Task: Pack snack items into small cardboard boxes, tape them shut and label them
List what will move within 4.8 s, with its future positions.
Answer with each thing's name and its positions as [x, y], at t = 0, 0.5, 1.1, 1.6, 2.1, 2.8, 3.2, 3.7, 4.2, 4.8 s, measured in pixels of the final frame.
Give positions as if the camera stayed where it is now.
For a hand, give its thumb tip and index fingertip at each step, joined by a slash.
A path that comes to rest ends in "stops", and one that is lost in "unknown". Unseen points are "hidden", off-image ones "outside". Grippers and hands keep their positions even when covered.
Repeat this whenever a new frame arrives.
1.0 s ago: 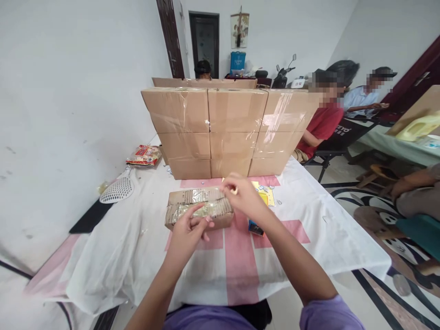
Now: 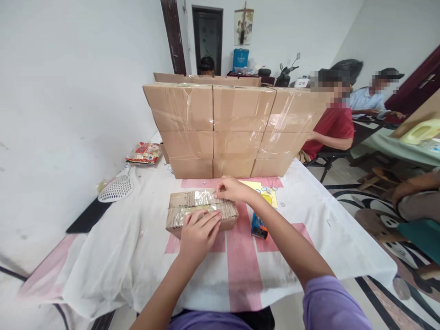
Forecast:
small cardboard box with torn corrugated top: [202, 210] [199, 208] [200, 206] [196, 203] [194, 203] [193, 203] [193, 203] [193, 203] [194, 203] [190, 204]
small blue-edged label sticker: hidden hidden [264, 186] [271, 177] [233, 203] [227, 206] [226, 206] [225, 205] [226, 205] [222, 208]
left hand: [216, 220]/[222, 214] [213, 221]/[220, 215] [213, 216]/[219, 210] [208, 214]/[214, 210] [201, 216]/[209, 211] [200, 219]/[208, 213] stops
right hand: [215, 197]/[219, 197] [273, 181]/[271, 180] [266, 187]/[264, 188] [274, 173]/[272, 176] [236, 204]/[232, 205] [229, 207]/[226, 207] [227, 207]/[227, 204] [225, 209]/[222, 207] [227, 206]/[224, 206] [222, 208]/[219, 208]

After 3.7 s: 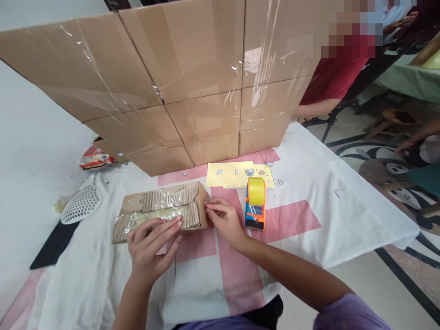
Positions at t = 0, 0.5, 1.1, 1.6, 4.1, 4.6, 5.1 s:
small cardboard box with torn corrugated top: [162, 211] [162, 211] [160, 212] [158, 212] [158, 212] [153, 206] [285, 142]
right hand: [205, 209]/[202, 207] [208, 205]/[206, 203] [202, 207]/[201, 205] [202, 207]/[204, 202] [197, 246]/[208, 188] [197, 260]/[212, 182] [300, 180]/[372, 145]

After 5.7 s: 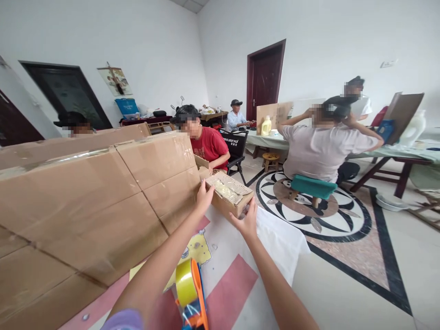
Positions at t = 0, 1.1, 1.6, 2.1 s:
left hand: [214, 185]/[205, 178] outside outside outside
right hand: [230, 212]/[253, 195] [122, 239]/[126, 229] outside unknown

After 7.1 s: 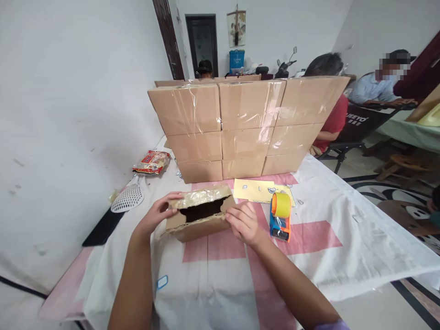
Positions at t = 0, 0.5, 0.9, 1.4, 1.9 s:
right hand: [230, 220]/[222, 218] [225, 232]/[215, 226] [221, 244]/[209, 220] [246, 203]/[241, 203] [239, 206]/[233, 206]

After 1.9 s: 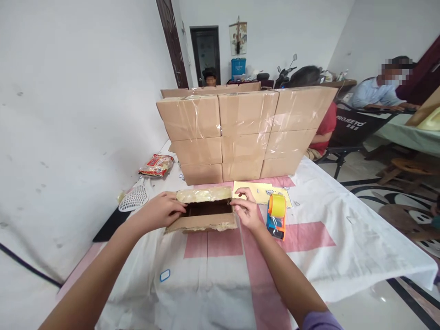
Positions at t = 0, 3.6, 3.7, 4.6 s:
small cardboard box with tape-covered flaps: [205, 210] [202, 207] [200, 202] [199, 206]
red bag of rice crackers: [157, 166] hidden [125, 150] [198, 182]
right hand: [236, 205]/[231, 205] [256, 195]/[255, 195] [256, 179]/[256, 177] [219, 179]/[217, 181]

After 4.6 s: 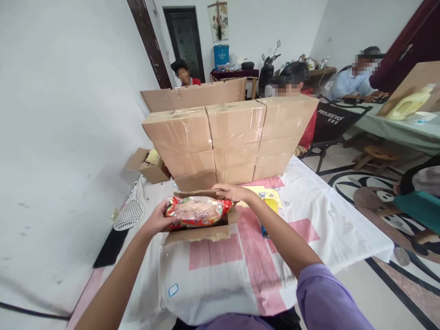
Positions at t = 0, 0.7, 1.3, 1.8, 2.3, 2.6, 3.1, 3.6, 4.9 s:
orange and blue tape dispenser with yellow tape: [269, 214] [269, 214] [269, 214] [269, 214] [269, 214] [269, 214] [269, 214] [269, 214] [259, 234]
small cardboard box with tape-covered flaps: [199, 225] [202, 220] [201, 220] [199, 211] [200, 214] [203, 211] [203, 209] [204, 208] [208, 210]
red bag of rice crackers: [197, 211] [212, 211] [202, 203] [202, 203] [202, 203] [202, 203] [202, 203] hidden hidden
left hand: [180, 215]/[179, 201] [200, 225]/[203, 209] [177, 226]/[183, 222] [161, 205]/[159, 202] [181, 227]/[180, 208] [186, 230]/[188, 214] [184, 213]/[175, 199] [204, 219]/[204, 208] [261, 245]/[260, 240]
right hand: [215, 194]/[213, 195] [225, 190]/[220, 192] [237, 213]/[230, 202] [226, 215]/[217, 207] [225, 211]/[217, 203] [224, 209]/[217, 197] [224, 197]/[218, 196] [224, 203]/[218, 195] [266, 221]/[258, 226]

